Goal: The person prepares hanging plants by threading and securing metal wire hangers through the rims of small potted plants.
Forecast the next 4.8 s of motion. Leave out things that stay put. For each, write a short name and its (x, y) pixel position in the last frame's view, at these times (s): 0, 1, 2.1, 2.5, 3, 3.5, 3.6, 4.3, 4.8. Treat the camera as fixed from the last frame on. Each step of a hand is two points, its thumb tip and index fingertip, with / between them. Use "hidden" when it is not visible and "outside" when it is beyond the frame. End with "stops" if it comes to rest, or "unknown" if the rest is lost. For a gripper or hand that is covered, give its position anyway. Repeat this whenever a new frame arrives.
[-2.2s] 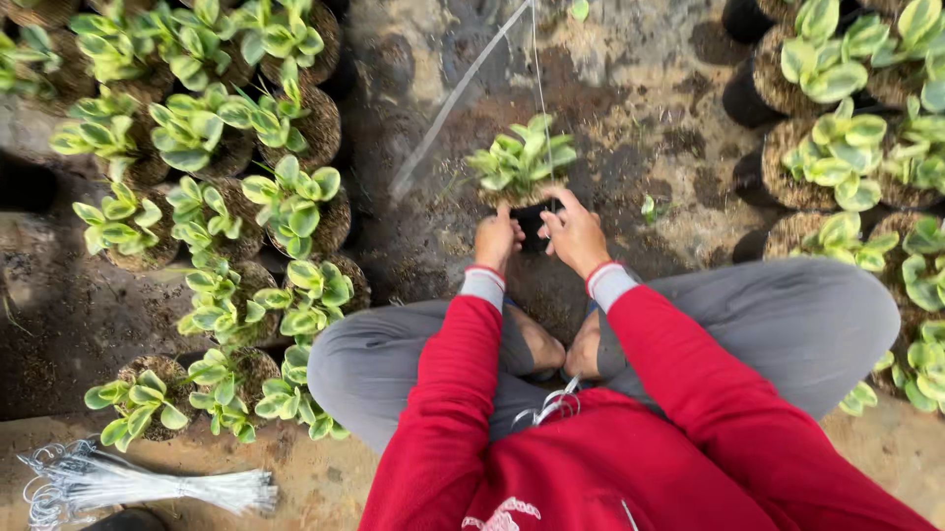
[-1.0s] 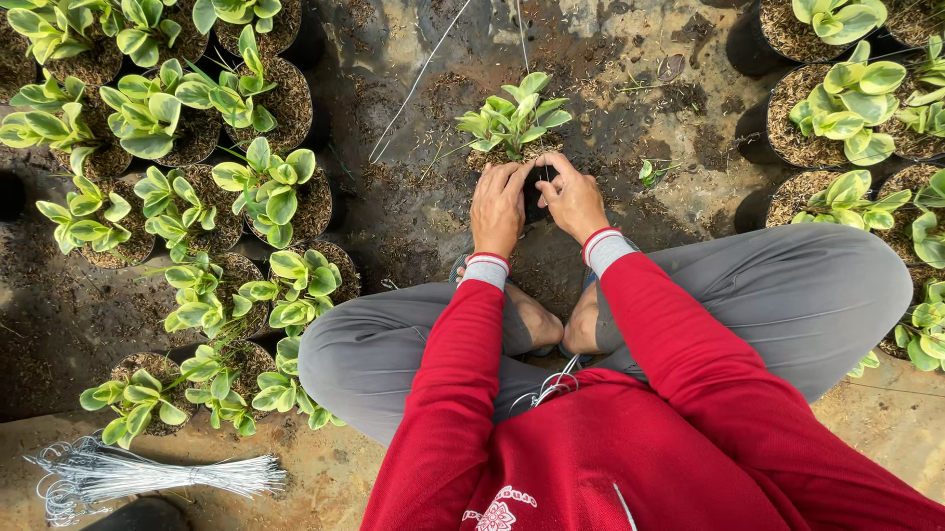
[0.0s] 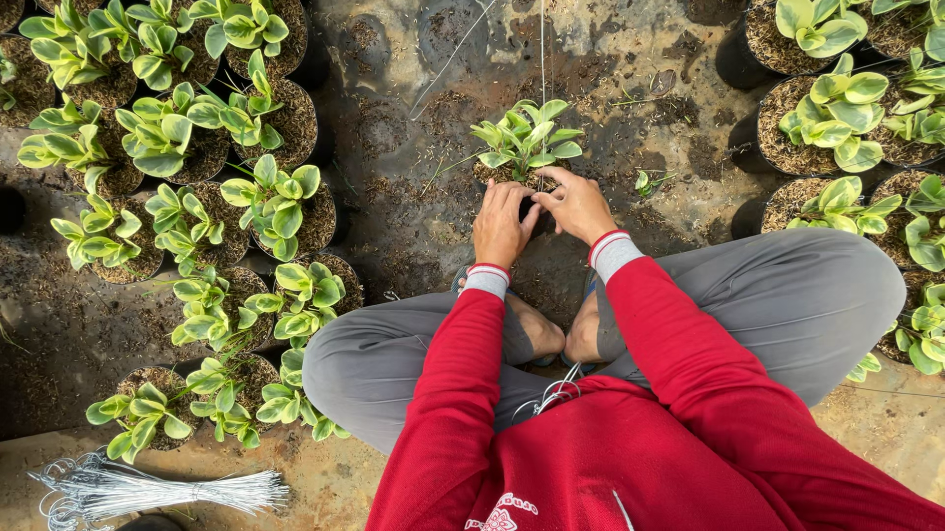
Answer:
variegated plant in black pot: (527, 162) (530, 164) (541, 175) (531, 180) (532, 182) (532, 188) (532, 184) (531, 162) (523, 159)
metal wire hanger: (542, 52) (545, 22) (547, 6) (520, 104) (607, 100) (591, 93) (590, 90) (562, 72) (534, 68)
left hand: (536, 206)/(528, 192) (535, 200)/(527, 195) (548, 191)/(551, 178) (495, 167)/(497, 155) (566, 181)/(571, 171) (477, 192)/(476, 199) (483, 191)/(482, 197) (508, 191)/(518, 211) (510, 189)/(502, 213)
right hand: (538, 198)/(538, 171) (543, 200)/(536, 188) (585, 189)/(582, 209) (575, 186)/(574, 170) (516, 277)/(514, 271) (521, 258)/(522, 247) (522, 256)/(524, 246) (546, 212)/(549, 182) (536, 206)/(539, 183)

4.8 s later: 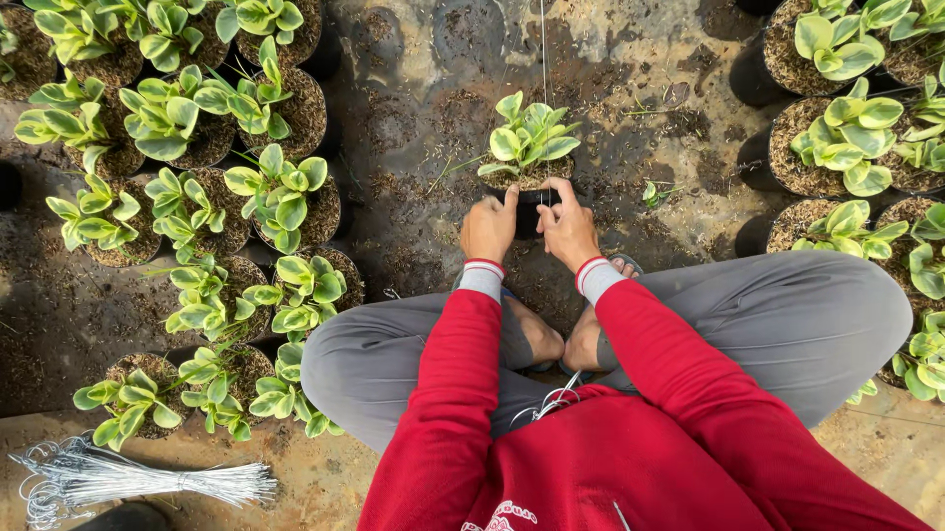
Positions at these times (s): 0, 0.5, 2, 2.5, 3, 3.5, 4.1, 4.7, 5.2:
variegated plant in black pot: (529, 159) (533, 155) (527, 161) (523, 156) (533, 161) (539, 166) (575, 144) outside outside
metal wire hanger: (543, 66) (558, 61) (537, 39) (509, 22) (541, 33) (604, 58) (666, 82) hidden hidden
left hand: (514, 189)/(505, 213) (523, 195)/(529, 177) (533, 217)/(522, 194) (518, 207)/(513, 197) (532, 213)/(538, 187) (563, 214)/(575, 182) (560, 220)/(569, 188) (549, 203)/(552, 177) (551, 195)/(552, 167)
right hand: (539, 207)/(543, 184) (538, 208)/(543, 182) (530, 199)/(535, 180) (530, 216)/(525, 202) (546, 198)/(546, 189) (578, 187)/(594, 185) (624, 158)/(618, 168) outside outside

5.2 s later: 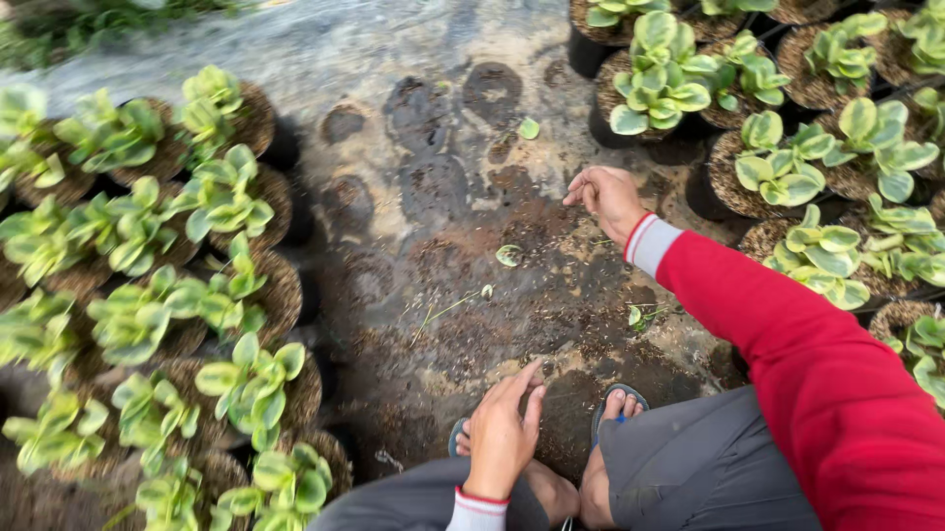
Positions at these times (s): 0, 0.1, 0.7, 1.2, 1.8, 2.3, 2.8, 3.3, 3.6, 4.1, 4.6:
variegated plant in black pot: outside outside outside outside outside outside (436, 346) (485, 323) (486, 319) (498, 327) (498, 327)
left hand: (539, 391)/(537, 361) (539, 398)/(535, 368) outside outside/(382, 529) outside outside (453, 388)/(453, 368) (501, 366)/(500, 353) (504, 363)/(503, 352) (485, 373)/(475, 363) (445, 343)/(436, 335)
right hand: (588, 169)/(577, 180) (577, 166)/(578, 204) outside (627, 331)/(639, 360) (644, 345)/(644, 361) (631, 414)/(616, 406) (542, 378)/(534, 375) (526, 345)/(528, 366) (528, 348)/(532, 364) (564, 328)/(566, 322) (565, 334)/(560, 326)

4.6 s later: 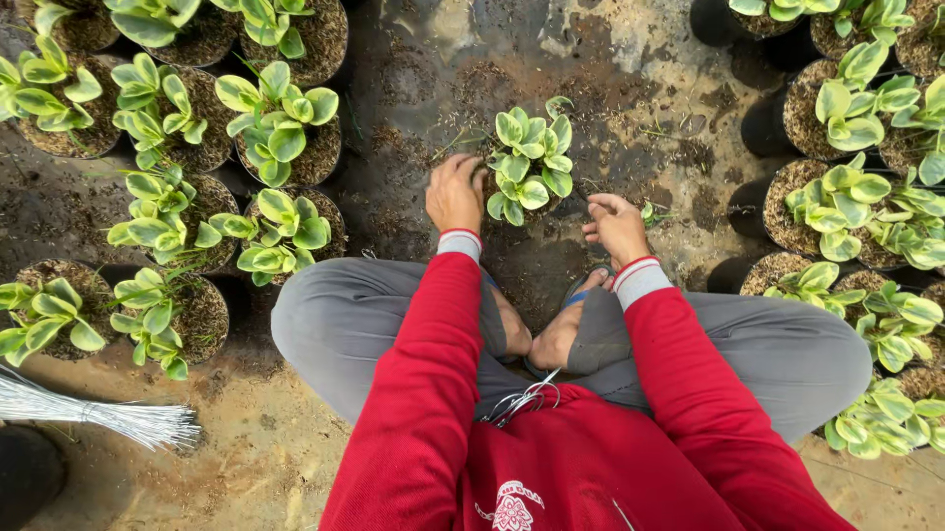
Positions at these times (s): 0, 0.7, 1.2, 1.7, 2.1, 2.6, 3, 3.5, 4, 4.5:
metal wire hanger: hidden hidden hidden (582, 401) outside (879, 368) (742, 263) (686, 244) (601, 114) (459, 149)
left hand: (480, 167)/(474, 155) (422, 143)/(401, 137) (475, 144)/(479, 128) (574, 384)/(583, 370) (588, 471)/(574, 472) outside (720, 277)/(733, 274) (682, 258)/(692, 259) (598, 136)/(628, 151) (273, 26)/(382, 74)
right hand: (594, 206)/(590, 199) (581, 216)/(575, 213) (535, 387)/(529, 389) (606, 381)/(601, 385) outside outside outside/(804, 282) (890, 208)/(781, 229) (680, 243)/(629, 197) (565, 260)/(538, 258)

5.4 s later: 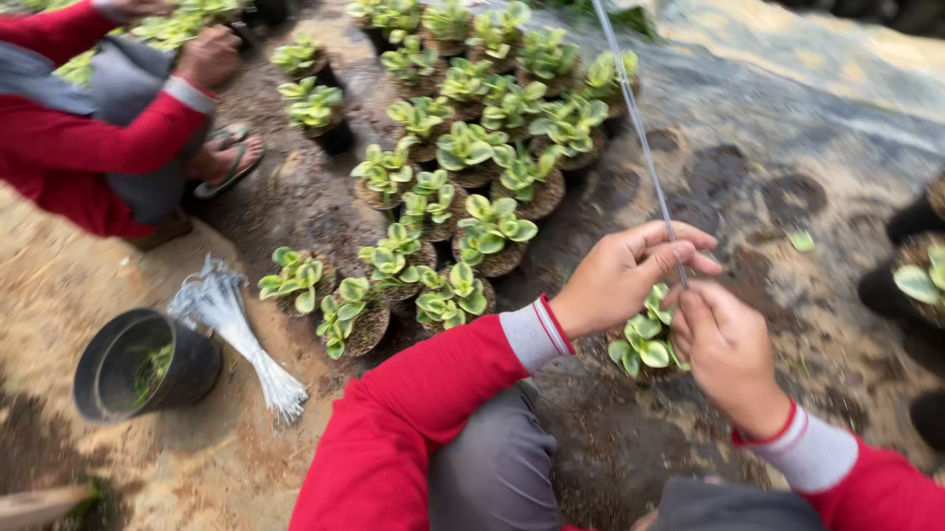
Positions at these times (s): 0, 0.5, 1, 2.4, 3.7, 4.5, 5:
metal wire hanger: (650, 170) (683, 192) (703, 207) (652, 265) (722, 214) (782, 245) (783, 263)
left hand: (671, 224)/(699, 223) (705, 233)/(726, 249) (712, 244)/(733, 262) (686, 285)/(697, 241) (685, 286)/(692, 270) (704, 297)/(705, 298) (706, 315)/(701, 314)
right hand: (682, 299)/(664, 308) (698, 291)/(672, 301) (697, 311)/(675, 305) (754, 312)/(757, 276) (666, 337)/(647, 342) (741, 297)/(735, 296) (735, 311)/(735, 314)

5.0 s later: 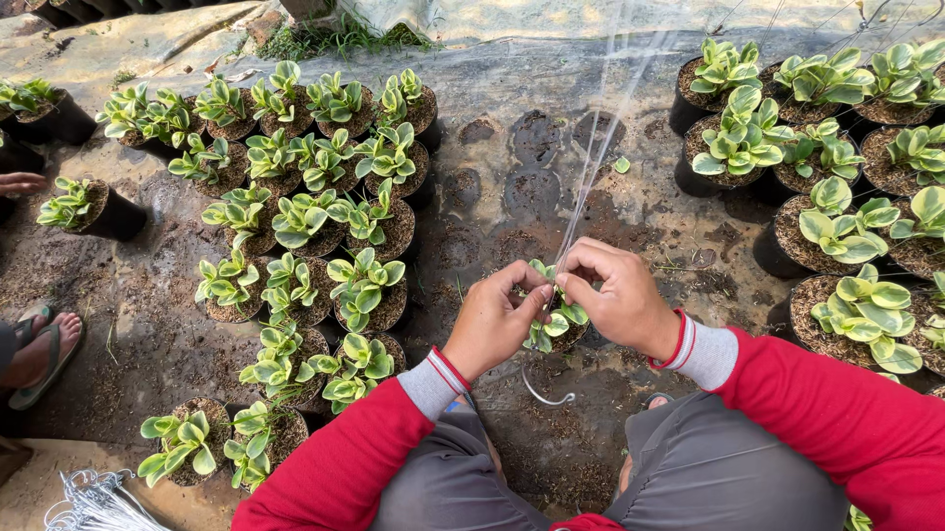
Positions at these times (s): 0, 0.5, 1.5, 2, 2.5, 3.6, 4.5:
metal wire hanger: (576, 221) (560, 254) (608, 222) (571, 195) (574, 219) (576, 210) (598, 238)
left hand: (547, 289)/(544, 290) (535, 271)/(532, 270) (546, 273)/(556, 243) (541, 267)/(543, 235) (549, 281)/(550, 255) (534, 273)/(544, 248) (532, 306)/(523, 280)
right hand: (564, 276)/(566, 278) (585, 246)/(578, 241) (616, 198)/(614, 195) (563, 258)/(551, 224) (564, 258)/(547, 241) (572, 254)/(556, 241) (560, 276)/(536, 255)

